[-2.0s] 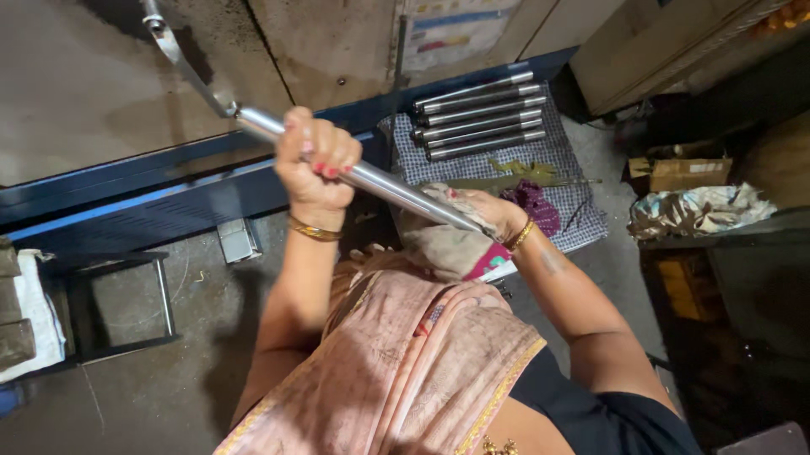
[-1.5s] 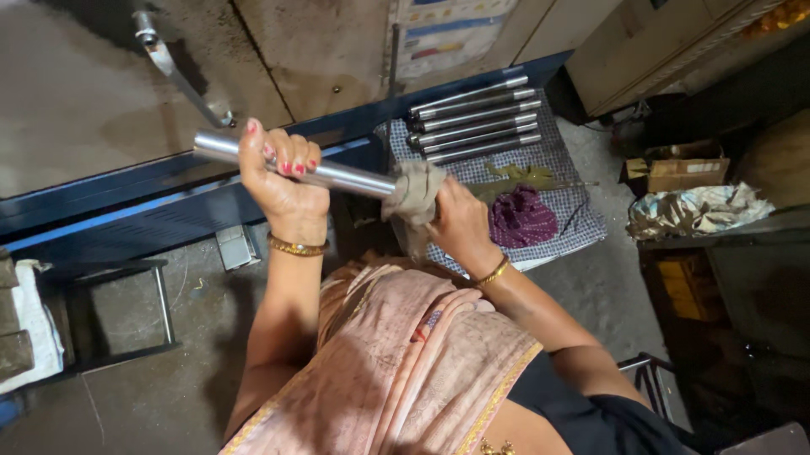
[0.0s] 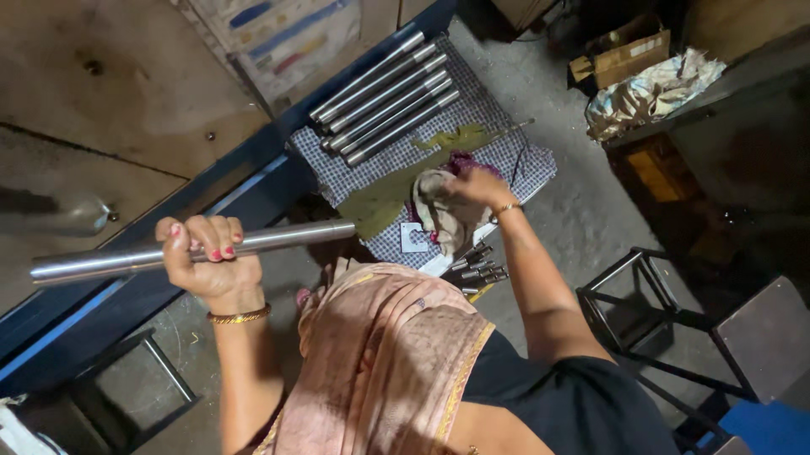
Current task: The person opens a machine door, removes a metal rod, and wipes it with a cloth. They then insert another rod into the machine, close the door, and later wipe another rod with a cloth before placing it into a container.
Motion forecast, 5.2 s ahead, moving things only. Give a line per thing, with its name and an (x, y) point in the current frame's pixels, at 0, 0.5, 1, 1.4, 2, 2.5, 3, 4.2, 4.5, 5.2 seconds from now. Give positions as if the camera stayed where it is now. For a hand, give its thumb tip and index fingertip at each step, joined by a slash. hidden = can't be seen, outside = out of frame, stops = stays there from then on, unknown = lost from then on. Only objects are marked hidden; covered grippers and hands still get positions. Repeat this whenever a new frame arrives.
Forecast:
shiny steel tube: (202, 250) (236, 228) (245, 214) (282, 185) (238, 197) (139, 293) outside outside outside outside
cleaning rod wrapped in green cloth: (411, 179) (423, 165) (431, 128) (342, 170) (285, 196) (217, 269) outside (308, 325) (306, 315) outside
left hand: (171, 228)/(185, 239) (225, 205)/(228, 217) (248, 188)/(246, 196) (320, 163)/(305, 125) (278, 171)/(270, 152) (147, 252)/(142, 252) outside outside outside outside
right hand: (445, 181)/(460, 183) (464, 128)/(478, 136) (459, 108)/(455, 107) (359, 161)/(350, 150) (308, 182)/(301, 180) (353, 199)/(336, 184) (365, 235)/(356, 228) (462, 214)/(458, 205) (469, 210)/(468, 203) (312, 381)/(330, 368)

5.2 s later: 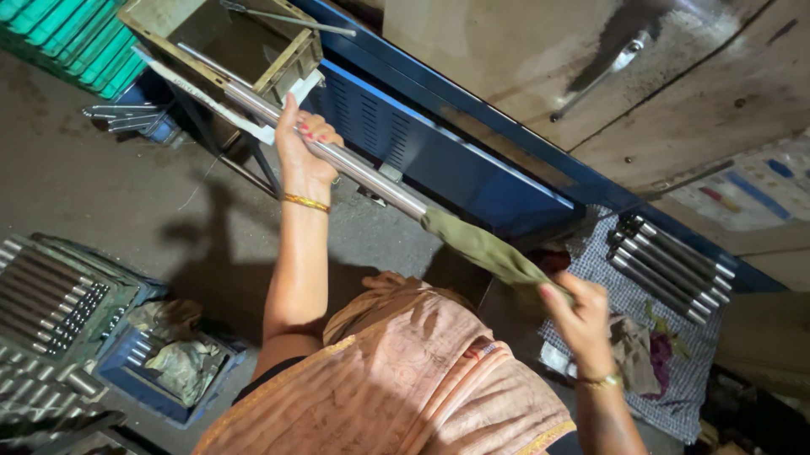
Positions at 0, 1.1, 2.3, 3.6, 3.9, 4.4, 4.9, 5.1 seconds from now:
shiny steel tube: (327, 149) (485, 223) (506, 246) (495, 185) (484, 197) (428, 192) (412, 218) (401, 216)
cleaning rod wrapped in green cloth: (462, 238) (590, 189) (623, 320) (624, 308) stops
left hand: (282, 92)/(296, 125) (496, 229)/(494, 220) (530, 266)/(526, 260) (485, 137)/(480, 157) (454, 154)/(449, 172) (406, 149)/(403, 165) (387, 199)/(396, 190) (383, 190)/(391, 187)
right hand: (552, 291)/(560, 301) (564, 200)/(539, 179) (707, 365)/(699, 341) (580, 258)/(598, 224) (529, 249)/(541, 228) (477, 261)/(490, 241) (444, 270)/(467, 260) (428, 273)/(454, 262)

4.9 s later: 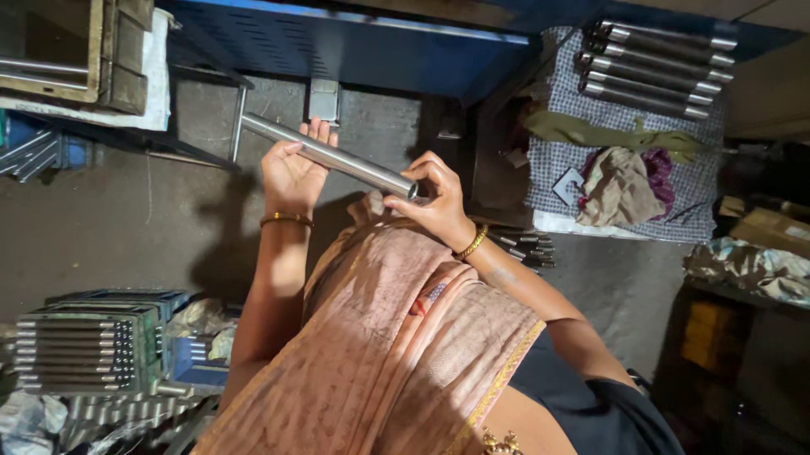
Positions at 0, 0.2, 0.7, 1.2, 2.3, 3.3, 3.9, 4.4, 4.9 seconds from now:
shiny steel tube: (329, 155) (315, 159) (305, 147) (314, 153) (271, 142) (330, 99) (425, 65) (431, 77) (432, 82)
beige rag with pink patch: (620, 187) (620, 187) (620, 187) (620, 187) (620, 187) (620, 187) (687, 186) (636, 165) (787, 168)
purple dotted cloth: (659, 177) (659, 177) (659, 177) (659, 177) (659, 177) (659, 177) (659, 177) (605, 172) (751, 151)
left hand: (296, 142)/(304, 125) (288, 133)/(296, 124) (284, 105)/(292, 102) (294, 110)/(305, 101) (250, 105)/(249, 104) (328, 53)/(321, 72) (437, 23)/(429, 33) (441, 34)/(436, 42) (441, 44)/(439, 50)
right hand: (384, 203)/(406, 180) (365, 217)/(388, 193) (343, 228)/(377, 207) (345, 220)/(349, 195) (347, 204)/(341, 177) (545, 172)/(599, 143) (707, 179)/(725, 185) (625, 181)/(643, 173) outside

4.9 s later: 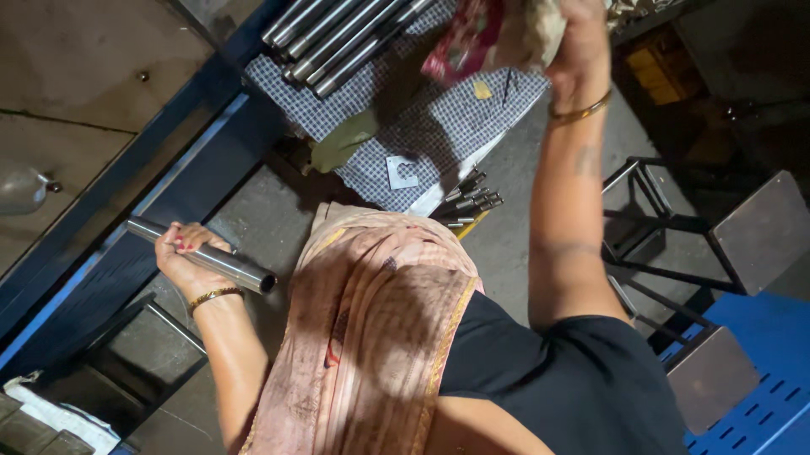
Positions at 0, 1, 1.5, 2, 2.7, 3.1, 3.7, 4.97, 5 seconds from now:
shiny steel tube: (200, 252) (225, 246) (228, 244) (213, 262) (206, 368) (196, 397) (192, 392) (163, 395) (159, 395)
beige rag with pink patch: (509, 32) (413, 118) stops
purple dotted cloth: (464, 53) (448, 128) stops
small piece of sandpaper: (482, 88) (490, 79) (428, 87) (324, 165) (261, 380) (243, 445) outside (232, 428) (231, 427)
left hand: (167, 223)/(172, 229) (195, 216)/(198, 226) (195, 211)/(198, 229) (167, 241)/(175, 258) (159, 366)/(175, 374) (148, 402)/(164, 407) (147, 395)/(163, 400) (112, 402)/(129, 401) (107, 403)/(125, 401)
right hand: outside (487, 66)/(484, 61) (421, 81)/(428, 85) (327, 162)/(321, 163) (270, 364)/(263, 364) (258, 426)/(252, 424) (242, 452)/outside (252, 436)/(242, 425) (251, 438)/(239, 428)

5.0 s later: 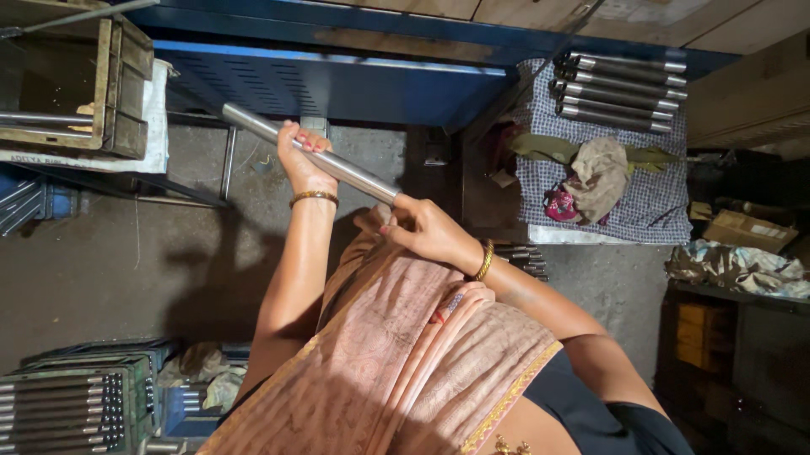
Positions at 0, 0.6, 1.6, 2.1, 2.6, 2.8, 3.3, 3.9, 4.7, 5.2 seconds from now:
shiny steel tube: (313, 154) (309, 133) (299, 130) (292, 130) (310, 135) (307, 136) (318, 134) (314, 129) (317, 130) (322, 136)
small piece of sandpaper: (396, 203) hidden hidden hidden hidden hidden hidden hidden hidden (416, 187)
left hand: (291, 121)/(294, 134) (287, 99)/(284, 100) (277, 97)/(272, 93) (275, 98)/(269, 94) (286, 99)/(282, 100) (289, 103)/(285, 98) (297, 100)/(292, 96) (297, 95)/(293, 90) (302, 97)/(294, 94) (300, 100)/(298, 107)
right hand: (384, 229)/(381, 216) (396, 222)/(390, 187) (386, 221)/(389, 202) (395, 226)/(384, 186) (386, 215)/(398, 207) (405, 231)/(394, 200) (385, 232)/(392, 213) (404, 236)/(401, 197) (396, 221)/(391, 197) (426, 193)/(419, 200)

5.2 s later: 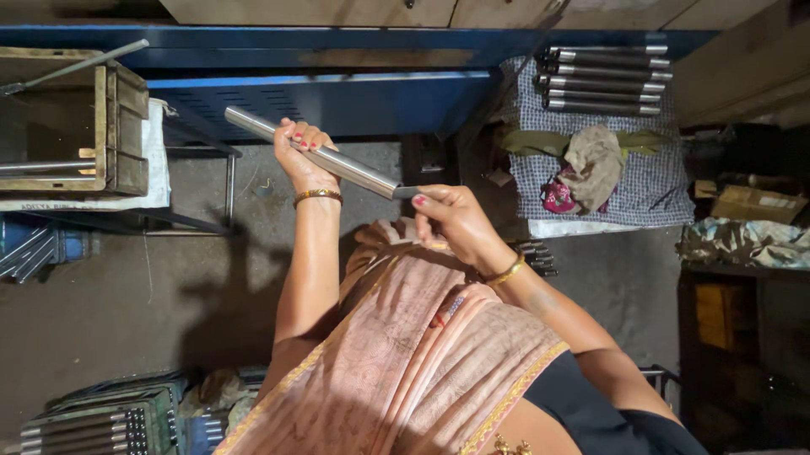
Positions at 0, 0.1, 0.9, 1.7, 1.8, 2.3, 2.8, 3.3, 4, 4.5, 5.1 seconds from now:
shiny steel tube: (313, 153) (310, 153) (307, 161) (319, 176) (322, 174) (320, 124) (386, 98) (401, 110) (395, 157) (358, 171) (284, 215)
small piece of sandpaper: (406, 192) (414, 187) (400, 220) (394, 224) (393, 226) hidden hidden hidden hidden hidden hidden
left hand: (288, 121)/(288, 128) (287, 123)/(285, 128) (282, 130)/(283, 122) (293, 146)/(293, 161) (299, 145)/(298, 159) (300, 90)/(299, 92) (370, 51)/(373, 55) (376, 62)/(384, 64) (360, 147)/(363, 149) (334, 195)/(340, 182) (292, 199)/(296, 195)
right hand: (417, 197)/(411, 205) (429, 193)/(423, 200) (408, 224)/(393, 216) (405, 237)/(391, 231) (402, 235)/(393, 229) (434, 217)/(425, 211) (620, 168)/(618, 163) (606, 199)/(616, 205) (476, 157)/(452, 96) (360, 165)/(345, 138) (257, 242)/(233, 211)

